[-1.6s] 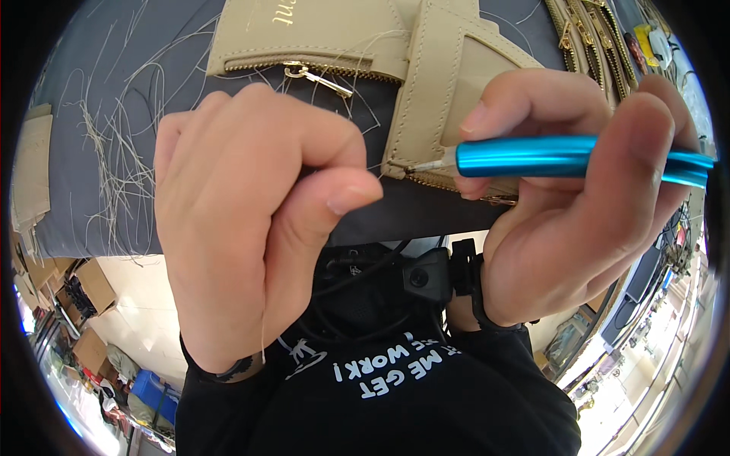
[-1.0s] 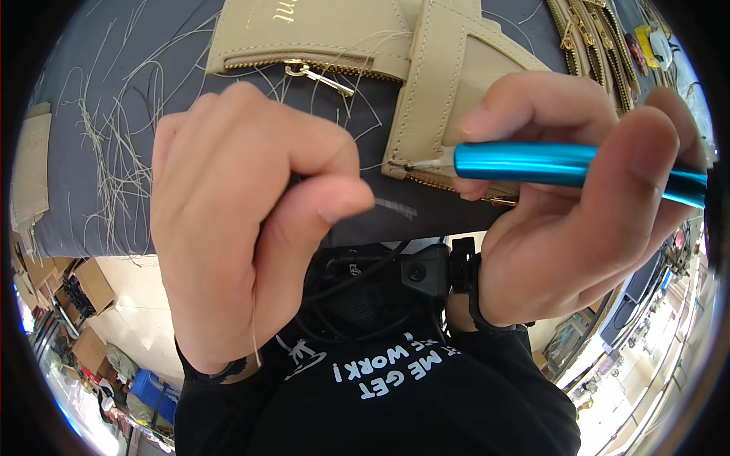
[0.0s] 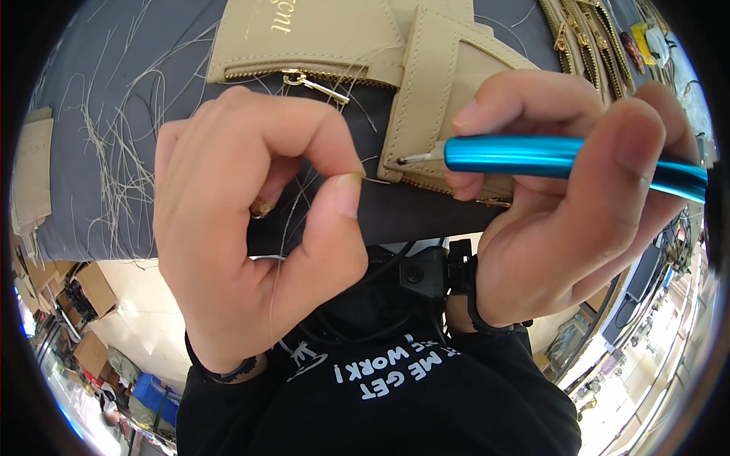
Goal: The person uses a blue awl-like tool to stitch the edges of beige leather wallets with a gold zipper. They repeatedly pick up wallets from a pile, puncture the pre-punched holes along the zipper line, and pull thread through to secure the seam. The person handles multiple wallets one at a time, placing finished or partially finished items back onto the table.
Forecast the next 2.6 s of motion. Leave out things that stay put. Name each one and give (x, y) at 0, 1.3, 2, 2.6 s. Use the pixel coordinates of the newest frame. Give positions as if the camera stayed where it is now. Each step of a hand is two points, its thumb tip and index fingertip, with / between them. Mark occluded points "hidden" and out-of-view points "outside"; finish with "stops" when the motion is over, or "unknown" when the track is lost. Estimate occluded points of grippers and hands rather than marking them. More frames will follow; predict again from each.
blue awl-like pen tool: (550, 156) (626, 179) (676, 315) (680, 188)
beige zipper wallet with gold lettering: (310, 36) hidden (463, 50) (462, 46)
right hand: (691, 144)/(634, 58) (666, 160)/(643, 134) unknown

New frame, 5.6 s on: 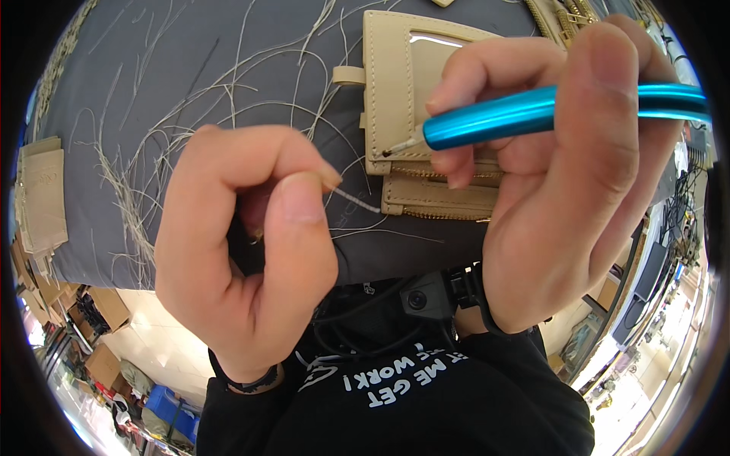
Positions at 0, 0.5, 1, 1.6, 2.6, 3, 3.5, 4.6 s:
blue awl-like pen tool: hidden (612, 157) (644, 215) (659, 265) (607, 106) (573, 108) (537, 122) (533, 115)
beige zipper wallet with gold lettering: (433, 85) (433, 85) (433, 85) (518, 45) (450, 186) (441, 189) (443, 191) (448, 190)
bunch of loose beige threads: (135, 211) (131, 153) (190, 83) hidden (159, 99) stops
left hand: (287, 190)/(300, 174) (277, 251)/(181, 210) (249, 133)/(192, 50) (336, 72)/(350, 17) (374, 170)/(342, 193) (331, 140)/(331, 165) (299, 144)/(315, 164) (311, 165)/(324, 186)

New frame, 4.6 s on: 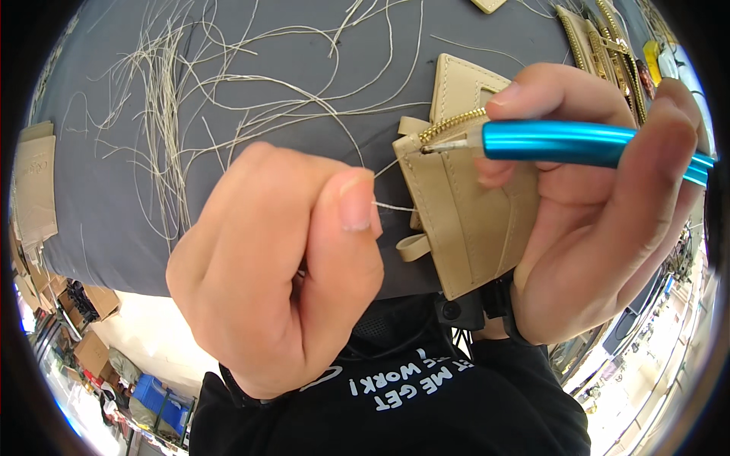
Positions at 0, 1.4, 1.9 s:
blue awl-like pen tool: (570, 141) (663, 298) (647, 317)
beige zipper wallet with gold lettering: (470, 205) (538, 196) (525, 144)
left hand: (344, 182)/(346, 200) (470, 213)/(417, 160) (426, 245)/(436, 193)
right hand: (703, 153)/(615, 56) (687, 301)/(685, 280) (668, 319)/(665, 300)

